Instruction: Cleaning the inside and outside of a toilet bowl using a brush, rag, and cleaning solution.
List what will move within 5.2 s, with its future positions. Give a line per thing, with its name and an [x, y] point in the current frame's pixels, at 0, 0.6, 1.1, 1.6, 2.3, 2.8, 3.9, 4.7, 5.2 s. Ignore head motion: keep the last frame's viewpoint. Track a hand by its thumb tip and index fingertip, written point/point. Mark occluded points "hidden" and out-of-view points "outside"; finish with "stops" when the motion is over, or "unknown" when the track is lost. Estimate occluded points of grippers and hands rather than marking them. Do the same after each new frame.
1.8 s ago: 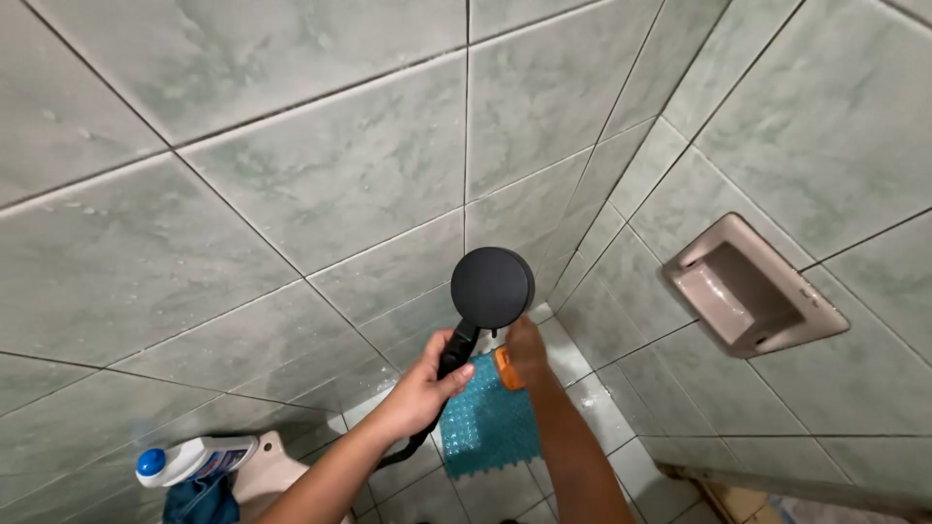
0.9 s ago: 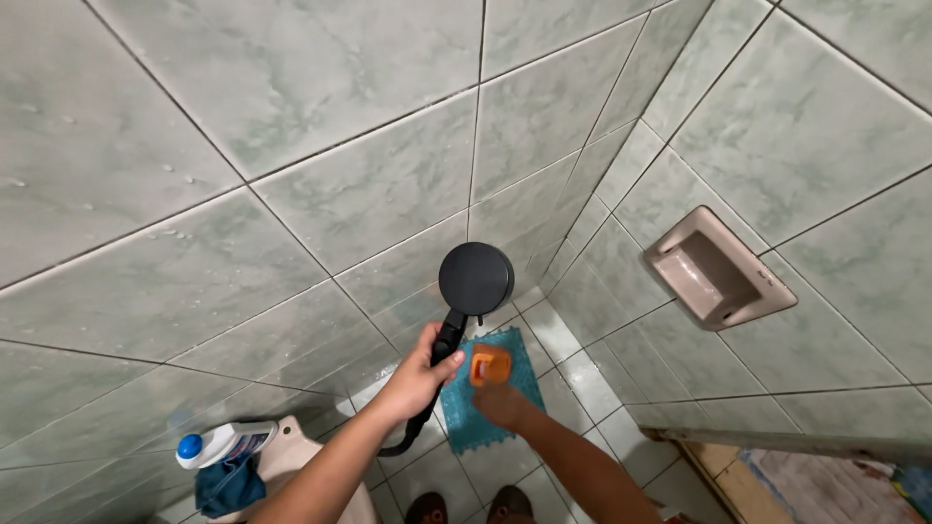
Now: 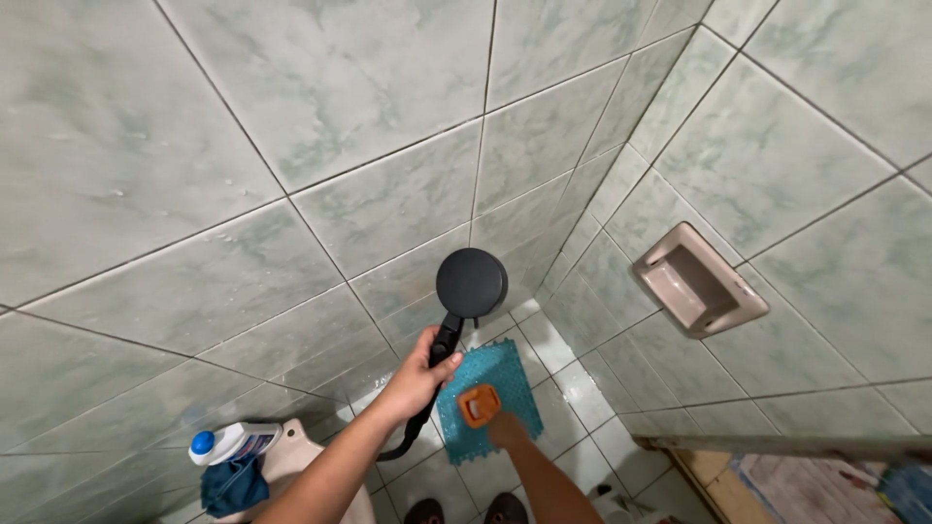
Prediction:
black handheld shower head: [466, 297] [455, 272] [487, 262] [495, 248] [526, 274] [552, 301] [514, 312] [501, 305] [496, 300]
orange long-handled toilet brush: [479, 412] [501, 412] [565, 386] [568, 365] [640, 398] [670, 415] [623, 393] [567, 385] [553, 421]
left hand: [460, 356]/[453, 338] [445, 336]/[436, 314] [463, 338]/[440, 309] [455, 321]/[442, 289] [479, 349]/[467, 303] [507, 382]/[492, 344] [473, 398]/[456, 352] [463, 372]/[454, 335] [473, 359]/[456, 329]
right hand: [495, 426]/[496, 426] [528, 442]/[532, 444] [584, 422]/[583, 443] [585, 437]/[581, 424] [665, 450]/[646, 456] [696, 465]/[677, 468] [638, 448]/[635, 443] [583, 432]/[582, 436] [557, 451]/[565, 460]

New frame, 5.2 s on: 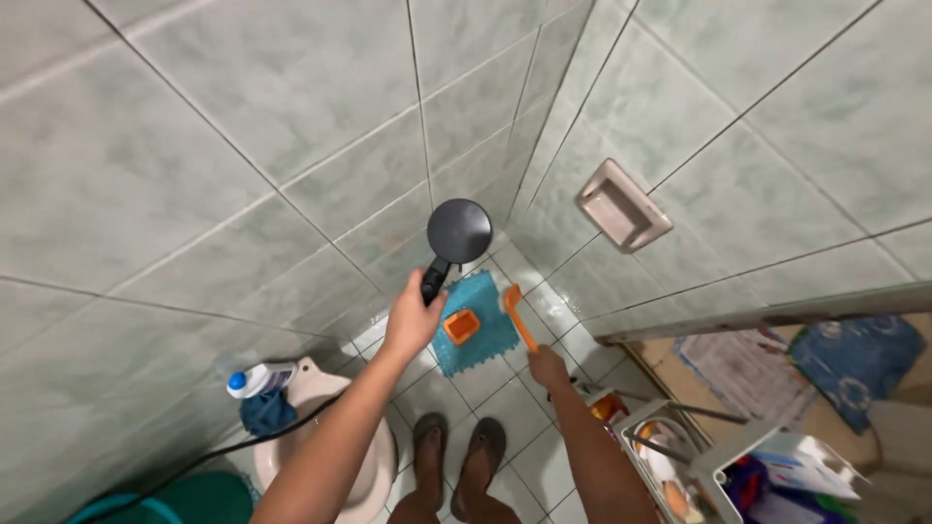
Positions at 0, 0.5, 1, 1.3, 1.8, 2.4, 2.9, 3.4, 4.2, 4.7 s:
black handheld shower head: [454, 243] [435, 244] [441, 253] [447, 257] [452, 258] [455, 246] [453, 245] [471, 246] [466, 240] [474, 242]
orange long-handled toilet brush: [523, 327] [510, 328] [503, 330] [490, 337] [539, 361] [508, 311] [506, 295] [535, 314] [503, 300] [547, 318]
orange plastic brush holder: [462, 326] [462, 326] [462, 326] [444, 335] [431, 337] stops
teal square plastic mat: [472, 322] [472, 322] [472, 322] [457, 331] [441, 338] stops
left hand: [444, 291]/[427, 271] [436, 287]/[422, 275] [442, 295]/[431, 283] [448, 298]/[437, 287] [446, 298]/[434, 283] [448, 284]/[436, 271] [448, 282]/[434, 274] [463, 283]/[454, 274] stops
right hand: [528, 349]/[536, 355] [514, 348]/[522, 350] [502, 353]/[510, 351] [495, 361]/[500, 356] [530, 390]/[539, 382] [525, 350]/[525, 330] [516, 333]/[521, 314] [534, 358]/[539, 340] [508, 339]/[510, 319] [540, 353]/[553, 336]

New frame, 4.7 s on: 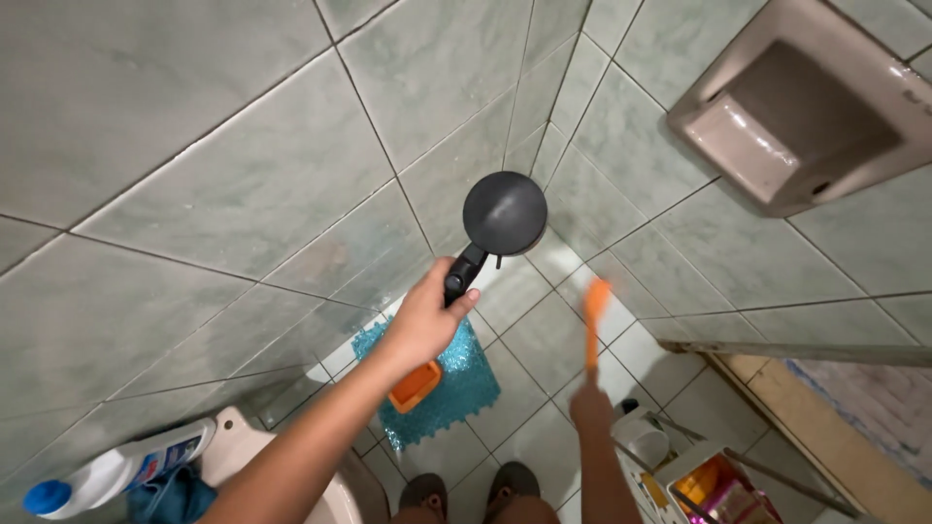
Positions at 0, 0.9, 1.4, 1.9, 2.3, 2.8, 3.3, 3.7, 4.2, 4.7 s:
black handheld shower head: [495, 227] [460, 212] [443, 218] [433, 193] [492, 232] [542, 233] [542, 169] [648, 139] [619, 77] [527, 29]
orange long-handled toilet brush: [593, 338] [487, 332] [485, 337] [545, 363] [598, 356] [671, 353] [744, 285] [777, 227] [753, 221] [737, 200]
left hand: [479, 292]/[460, 270] [450, 285]/[427, 257] [439, 286]/[417, 261] [437, 274]/[414, 245] [464, 334]/[440, 291] [514, 364]/[496, 323] [517, 333]/[500, 286] [614, 348]/[595, 253] [578, 302]/[556, 228] [495, 262]/[471, 193]
right hand: [582, 387]/[601, 364] [519, 386]/[518, 357] [513, 382]/[516, 355] [546, 421]/[557, 407] [594, 439]/[608, 446] [650, 464]/[674, 459] [717, 381]/[744, 389] [698, 334]/[758, 303] [679, 294]/[700, 283] [667, 279]/[664, 269]

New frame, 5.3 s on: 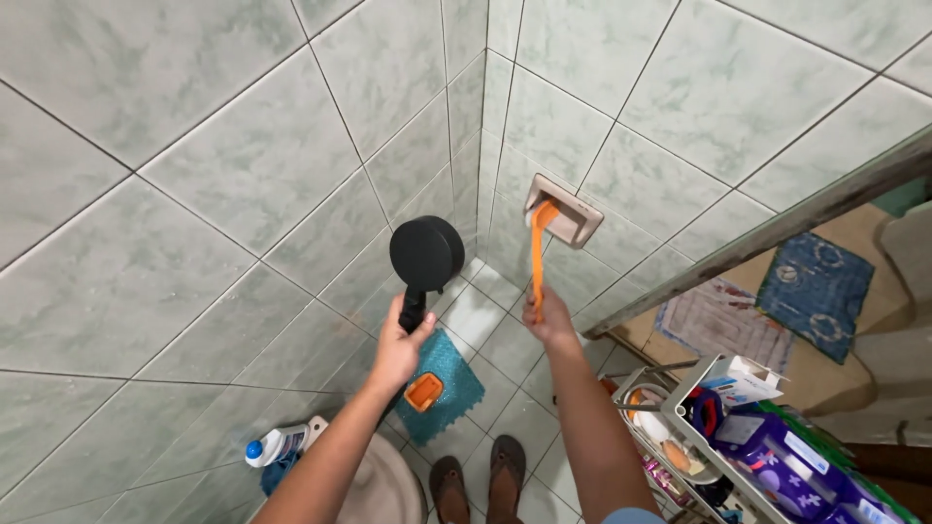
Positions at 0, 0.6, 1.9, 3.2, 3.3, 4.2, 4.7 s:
black handheld shower head: [424, 266] [433, 260] [457, 246] [450, 272] [452, 275] [460, 278] [465, 283]
orange long-handled toilet brush: [537, 259] [552, 251] [593, 265] [575, 284] [573, 274] [552, 260] [601, 315]
left hand: [433, 316]/[423, 300] [440, 309]/[429, 296] [461, 298]/[451, 282] [452, 320]/[439, 307] [452, 322]/[439, 309] [456, 324]/[443, 308] [459, 327]/[447, 311]
right hand: [540, 284]/[533, 287] [551, 293]/[553, 296] [596, 338]/[614, 318] [572, 340]/[584, 328] [568, 330]/[581, 320] [570, 306]/[574, 285] [587, 372]/[603, 362]

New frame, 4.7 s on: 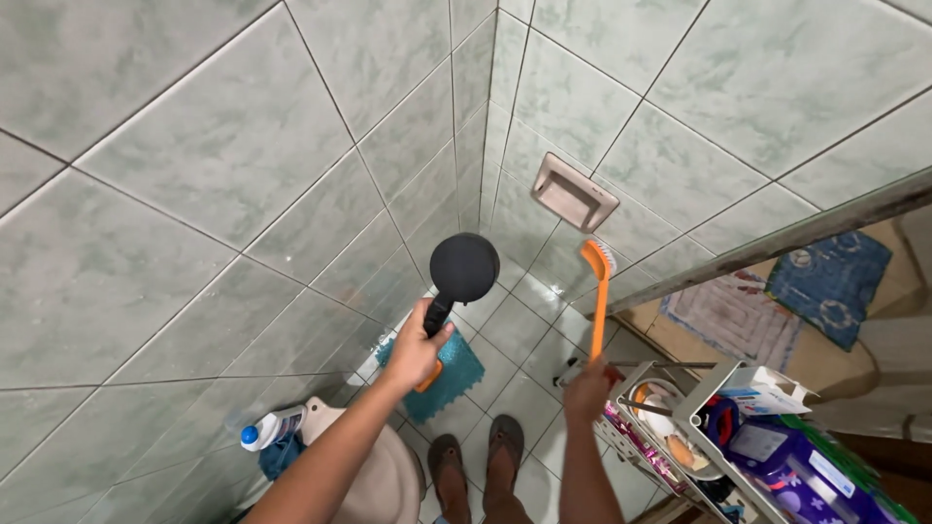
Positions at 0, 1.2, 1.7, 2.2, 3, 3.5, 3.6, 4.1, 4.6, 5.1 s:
black handheld shower head: [459, 278] [474, 300] [420, 285] [465, 318] [464, 335] [394, 348] [385, 355] [344, 385] [332, 380] [336, 359]
orange long-handled toilet brush: [600, 306] [565, 317] [561, 346] [576, 361] [569, 355] [530, 376] [528, 370] [494, 367] stops
left hand: [452, 325]/[440, 308] [467, 344]/[454, 326] [425, 332]/[410, 316] [461, 371]/[449, 358] [453, 391]/[435, 372] [401, 405]/[380, 395] [393, 412]/[371, 401] [347, 444]/[322, 438] [343, 441]/[318, 427] [341, 413]/[321, 401]
right hand: [585, 364]/[601, 354] [571, 355]/[576, 354] [562, 389]/[573, 383] [568, 403]/[576, 405] [570, 404]/[570, 405] [547, 409]/[547, 418] [546, 403]/[547, 416] [513, 400]/[516, 408] [503, 401]/[506, 409] [500, 399]/[500, 406]

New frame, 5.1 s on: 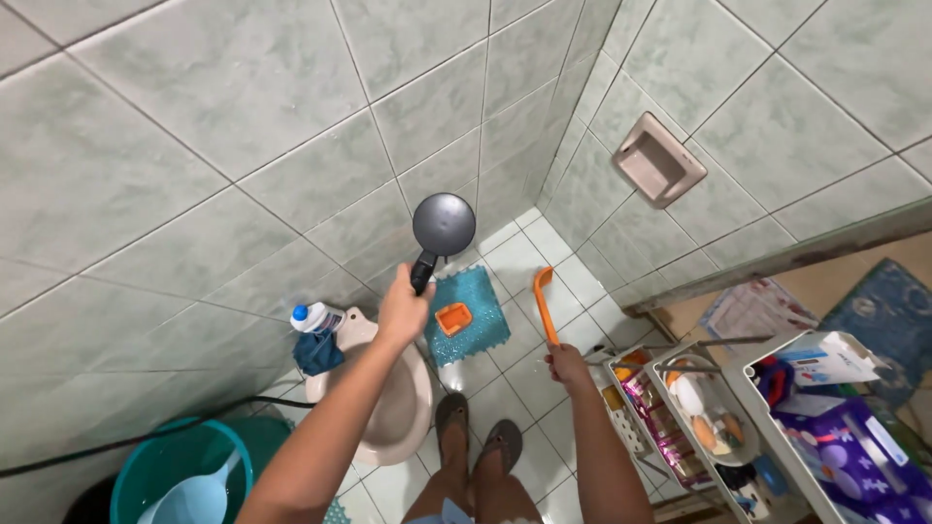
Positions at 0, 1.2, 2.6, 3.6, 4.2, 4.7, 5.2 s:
black handheld shower head: [440, 236] [478, 242] [480, 239] [485, 241] [467, 237] [471, 224] [472, 210]
orange long-handled toilet brush: [545, 311] [547, 336] [510, 315] [540, 331] [510, 319] [503, 277] [512, 257]
left hand: [432, 283]/[416, 269] [471, 278]/[460, 269] [479, 273]/[470, 267] [480, 272]/[472, 265] [459, 271]/[449, 263] [462, 259]/[452, 250] [461, 251]/[449, 240]
right hand: [549, 343]/[546, 350] [545, 363]/[549, 362] [529, 356]/[531, 339] [535, 365]/[541, 363] [515, 347]/[522, 340] [511, 303]/[510, 309] [527, 286]/[521, 290]

